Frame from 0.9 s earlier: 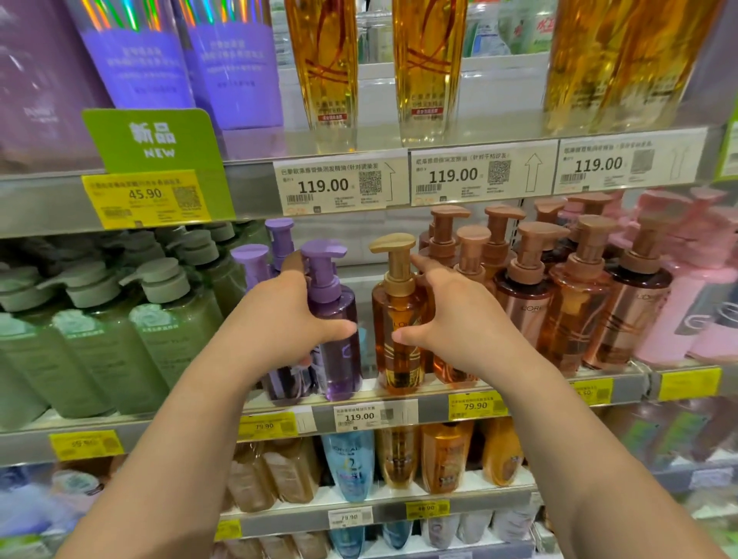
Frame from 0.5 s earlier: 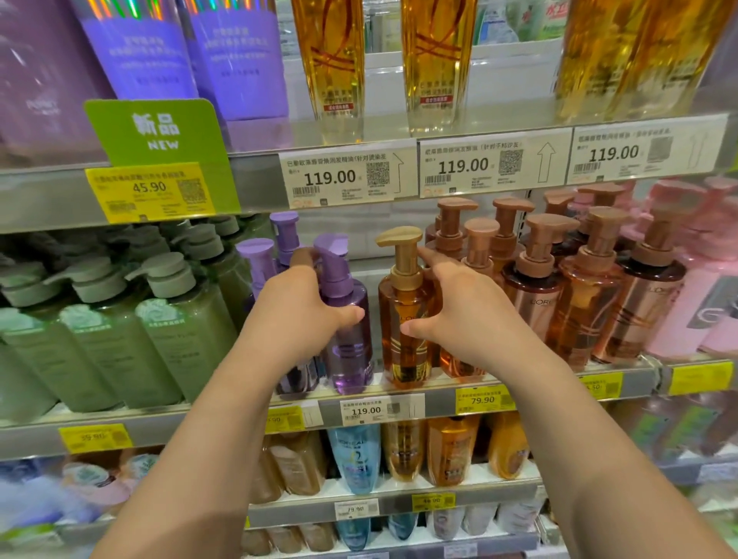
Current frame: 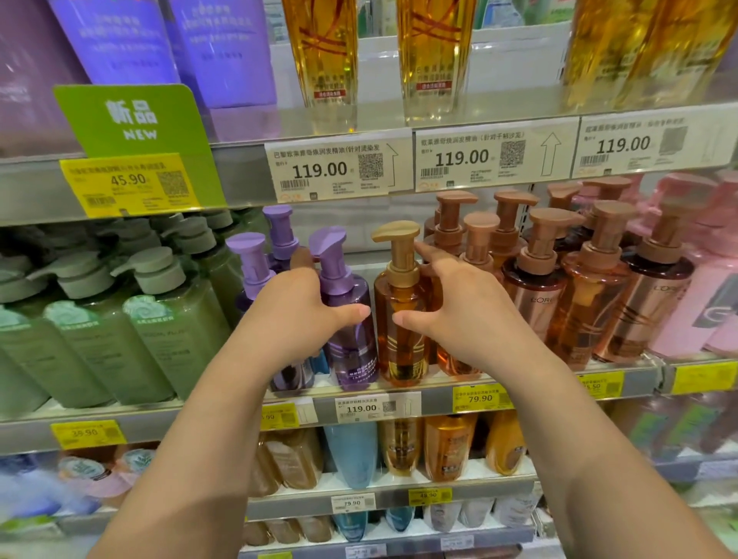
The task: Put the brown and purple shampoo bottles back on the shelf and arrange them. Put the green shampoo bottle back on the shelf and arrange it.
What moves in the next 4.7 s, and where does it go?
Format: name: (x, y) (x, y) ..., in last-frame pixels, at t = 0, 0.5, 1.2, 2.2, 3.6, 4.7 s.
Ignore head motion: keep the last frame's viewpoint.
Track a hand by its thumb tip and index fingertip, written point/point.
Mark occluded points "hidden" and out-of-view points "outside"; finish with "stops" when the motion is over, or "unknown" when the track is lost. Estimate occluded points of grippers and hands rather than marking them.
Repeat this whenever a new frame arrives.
amber-brown shampoo bottle with gold pump: (402, 313) (403, 313) (403, 329) stops
purple pump shampoo bottle: (268, 319) (268, 319) (285, 325) (285, 324) (291, 327) (291, 327)
left hand: (370, 304)/(327, 282) (363, 303)/(317, 247) (302, 306)/(277, 285) (298, 313)/(271, 264) (221, 373)/(219, 340) outside
right hand: (392, 312)/(413, 226) (394, 306)/(412, 245) (348, 282)/(364, 254) (319, 283)/(357, 277) (323, 241)/(334, 259) outside

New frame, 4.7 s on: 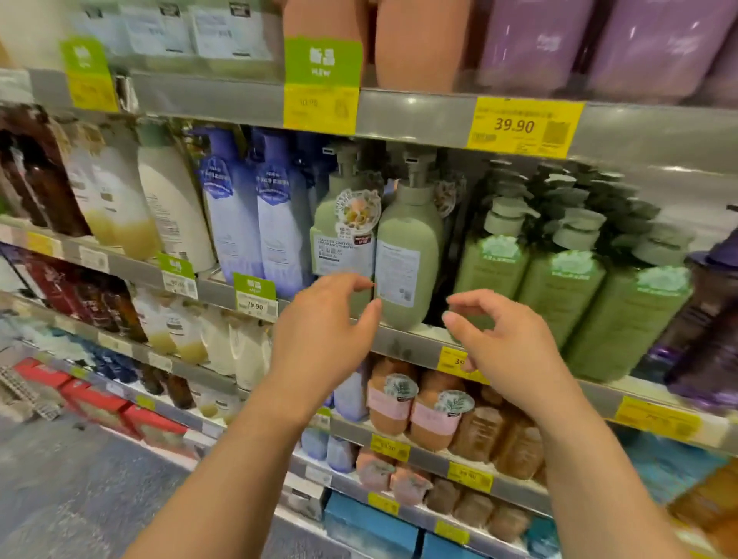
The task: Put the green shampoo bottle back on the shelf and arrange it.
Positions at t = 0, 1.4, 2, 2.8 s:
large pale green pump shampoo bottle with round tag: (407, 251) (414, 256) (402, 271) (410, 256)
left hand: (377, 298)/(369, 281) (438, 213)/(417, 221) (417, 220)/(431, 191) (408, 215)/(407, 203)
right hand: (446, 314)/(443, 304) (413, 285)/(430, 282) (370, 318)/(412, 235) (367, 268)/(440, 242)

